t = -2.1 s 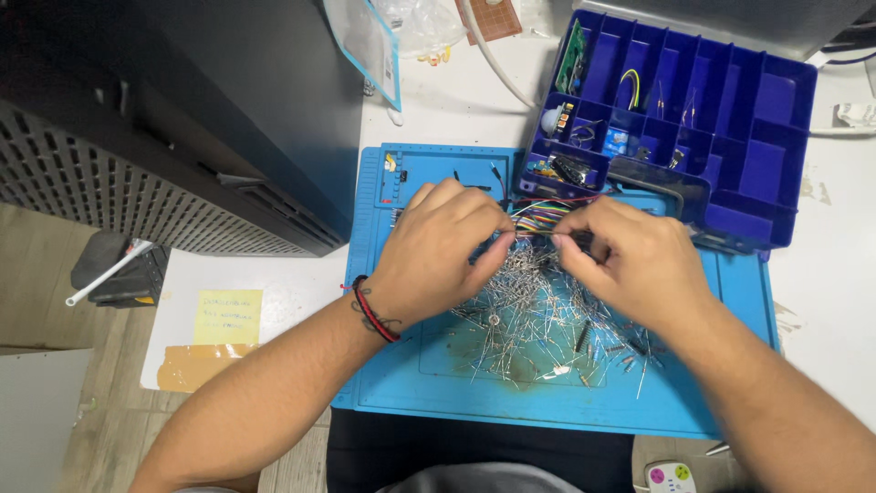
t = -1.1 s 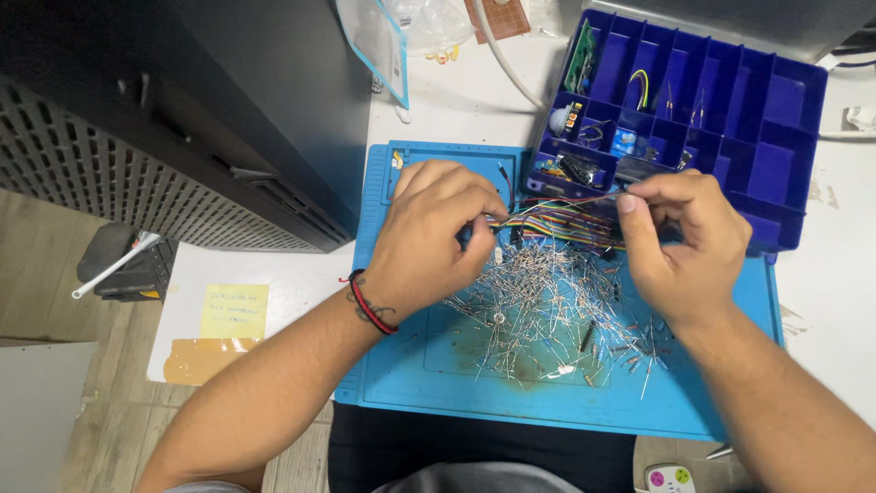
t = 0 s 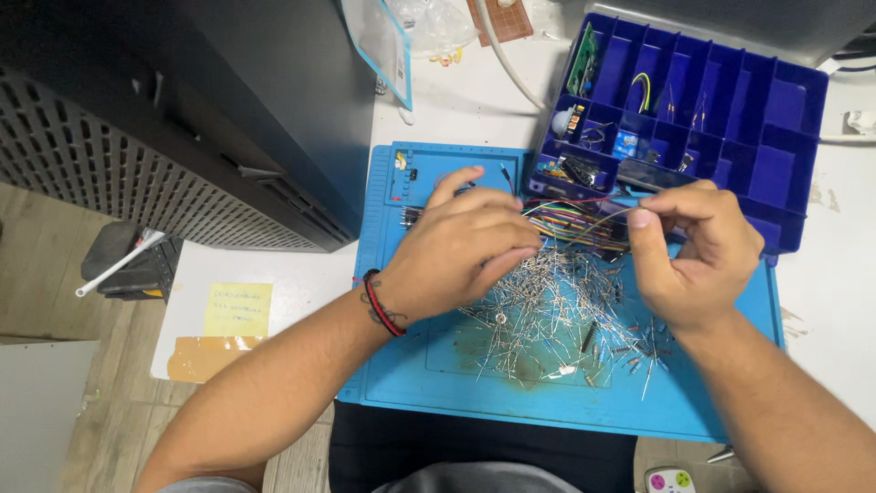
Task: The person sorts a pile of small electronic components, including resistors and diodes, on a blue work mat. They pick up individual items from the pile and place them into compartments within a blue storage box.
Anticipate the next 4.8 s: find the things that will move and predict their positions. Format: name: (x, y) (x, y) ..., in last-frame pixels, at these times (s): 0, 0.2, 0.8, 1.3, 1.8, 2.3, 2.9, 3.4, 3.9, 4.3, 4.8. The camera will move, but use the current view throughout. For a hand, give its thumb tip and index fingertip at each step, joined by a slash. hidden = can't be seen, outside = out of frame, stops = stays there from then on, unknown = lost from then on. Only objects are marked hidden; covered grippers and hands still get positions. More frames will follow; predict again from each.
thin brown wire: (591, 225) (599, 224) (601, 249) (528, 248) (580, 265) (538, 251) (541, 253) (549, 265) (552, 251) (543, 250) (548, 255)
left hand: (531, 251)/(536, 247) (544, 291)/(549, 253) (545, 323)/(557, 308) (507, 224)/(519, 204) (534, 276)/(562, 273) (528, 239)/(547, 219) (527, 259)/(552, 260) (538, 263)/(549, 246) (532, 253)/(544, 248) (528, 247)/(538, 241) (532, 254)/(547, 251)
right hand: (642, 204)/(652, 211) (658, 200)/(669, 203) (654, 200)/(664, 203) (534, 282)/(528, 284) (594, 255)/(599, 262) (542, 262)/(547, 266) (543, 262)/(543, 253) (556, 267)/(556, 267) (562, 253)/(569, 242) (549, 252)/(548, 242) (561, 251)/(555, 254)

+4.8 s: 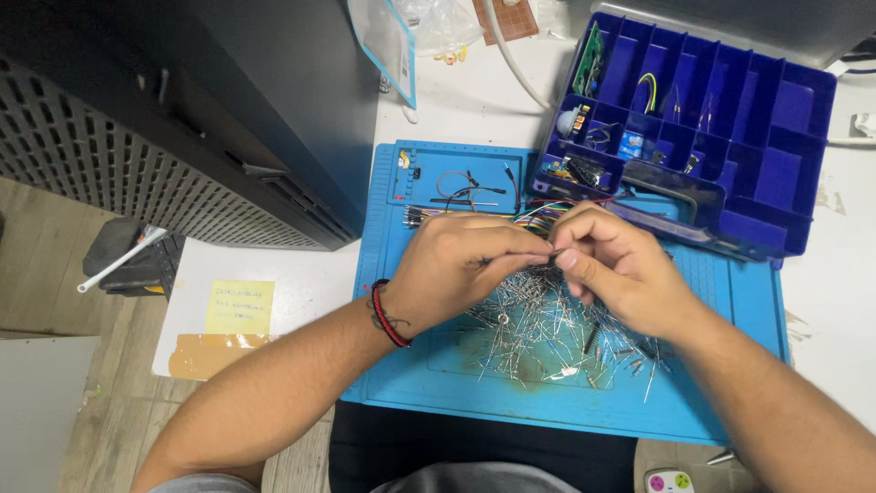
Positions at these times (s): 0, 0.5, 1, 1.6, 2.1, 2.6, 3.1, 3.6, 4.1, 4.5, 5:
thin brown wire: (553, 256) (554, 268) (550, 248) (554, 251) (631, 148) (619, 144) (608, 139) (597, 135) stops
left hand: (537, 254)/(552, 252) (533, 254)/(557, 260) (541, 247)/(554, 239) (539, 259)/(552, 221) (489, 196)/(491, 185) (492, 197)/(492, 187) (462, 184)/(473, 159) (442, 186)/(461, 169) (454, 188)/(451, 166) (452, 181)/(441, 178) (421, 170)/(430, 179)
right hand: (565, 252)/(560, 255) (547, 282)/(554, 278) (559, 250)/(552, 245) (568, 246)/(566, 242) (656, 141)/(653, 145) (601, 129)/(603, 124) (604, 137)/(598, 123) (619, 199)/(607, 199) (618, 207)/(605, 208) (612, 211)/(599, 212) (605, 214)/(594, 212)

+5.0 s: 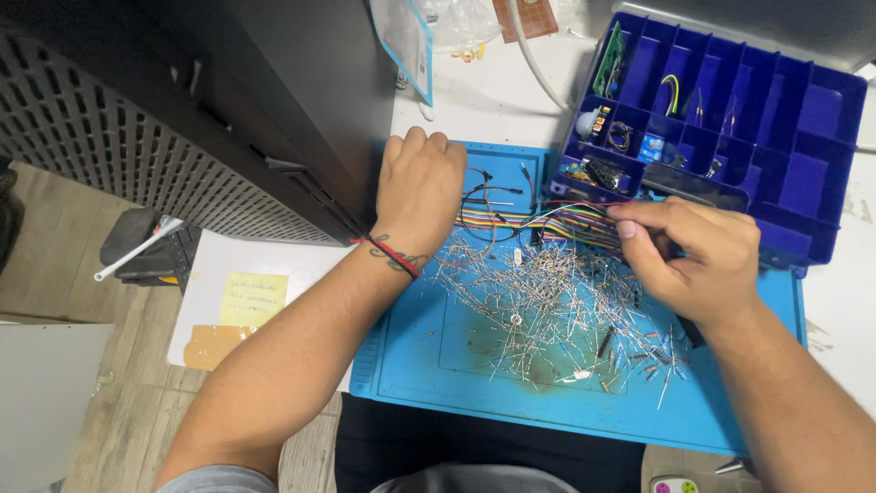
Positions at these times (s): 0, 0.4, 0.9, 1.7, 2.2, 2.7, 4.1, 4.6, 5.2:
thin orange wire: hidden hidden hidden (575, 262) (574, 240) (565, 245) (570, 260) (572, 258) (580, 259)
left hand: (437, 168)/(445, 177) (443, 187)/(454, 191) (467, 189)/(453, 197) (564, 281)/(563, 278) (559, 248)/(565, 234) (555, 257)/(551, 219) (554, 256)/(562, 254) (555, 263)/(564, 260) (561, 265)/(582, 251)
right hand: (625, 217)/(613, 215) (625, 218)/(614, 216) (624, 220)/(615, 220) (585, 262)/(584, 221) (591, 250)/(583, 242) (586, 259)/(574, 246) (569, 262)/(582, 268) (579, 256)/(565, 242) (604, 245)/(606, 243)

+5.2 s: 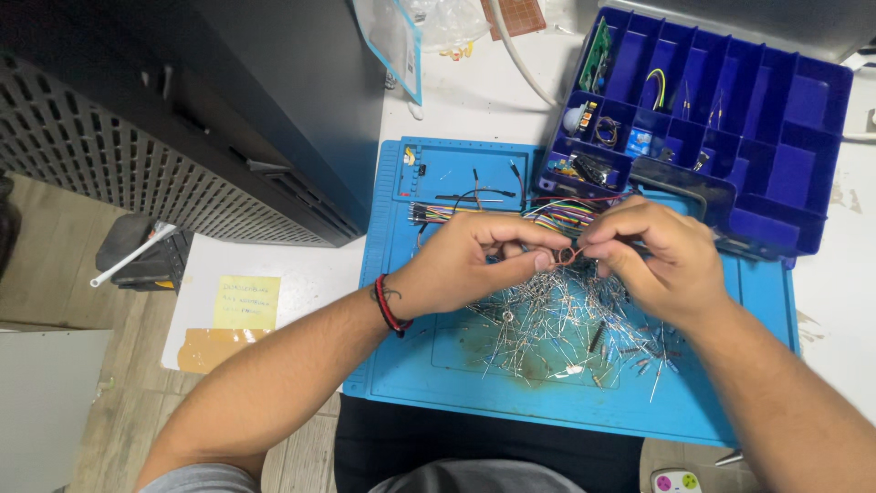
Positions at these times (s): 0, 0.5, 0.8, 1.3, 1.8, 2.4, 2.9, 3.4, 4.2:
thin orange wire: (567, 255) (625, 153) (620, 135) (603, 136) stops
left hand: (548, 262)/(569, 247) (527, 223)/(538, 209) (526, 222)/(538, 211) (521, 217)/(534, 208) (451, 180)/(482, 160) (478, 214)/(454, 203) (474, 207)/(492, 182) (486, 210)/(489, 201) (492, 191)/(477, 189)
right hand: (591, 241)/(593, 238) (642, 147)/(658, 163) (646, 123)/(654, 122) (636, 130)/(628, 113) (650, 156)/(623, 132) (627, 192)/(599, 188) (625, 195)/(597, 189) stops

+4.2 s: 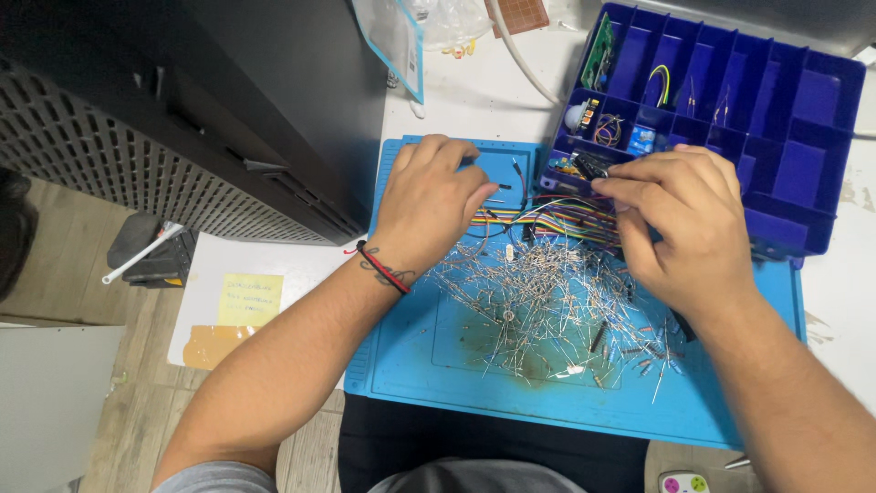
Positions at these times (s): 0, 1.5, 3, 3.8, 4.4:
small component with thin wire leads: hidden hidden (568, 255) (558, 254) (549, 249)
left hand: (493, 189)/(478, 188) (531, 199)/(523, 198) (559, 260)/(564, 252) (548, 257)/(552, 258) (547, 250)/(539, 249)
right hand: (629, 198)/(600, 191) (575, 227)/(592, 193) (569, 254)/(577, 247) (563, 264)/(559, 252) (621, 242)/(630, 234)

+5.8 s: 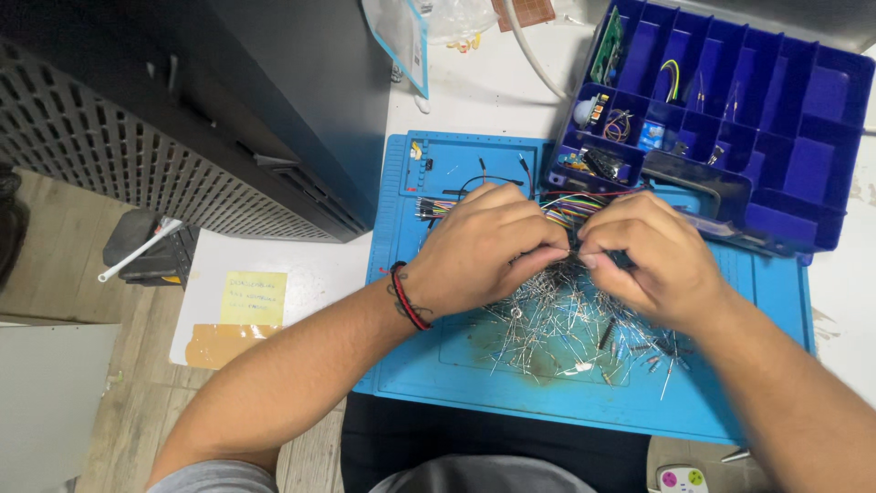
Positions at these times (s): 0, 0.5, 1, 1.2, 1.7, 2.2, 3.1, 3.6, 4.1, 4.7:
small component with thin wire leads: (574, 249) (568, 232) (569, 238) (575, 240) (574, 246) (582, 237) (573, 244) (581, 232) hidden hidden
left hand: (561, 251)/(561, 245) (559, 236)/(564, 236) (563, 238)/(569, 238) (564, 245)/(571, 242) (559, 244)/(574, 242) (558, 237)/(570, 233) (562, 248)/(576, 241) (559, 239)/(573, 226) (545, 220)/(551, 204) (526, 230)/(538, 224)
right hand: (582, 252)/(584, 249) (594, 239)/(610, 210) (578, 249)/(592, 212) (583, 242)/(589, 227) (577, 247)/(576, 245) (602, 234)/(601, 233) (578, 241)/(579, 242) (591, 237)/(594, 233) (751, 86)/(756, 73) (734, 139)/(740, 109)

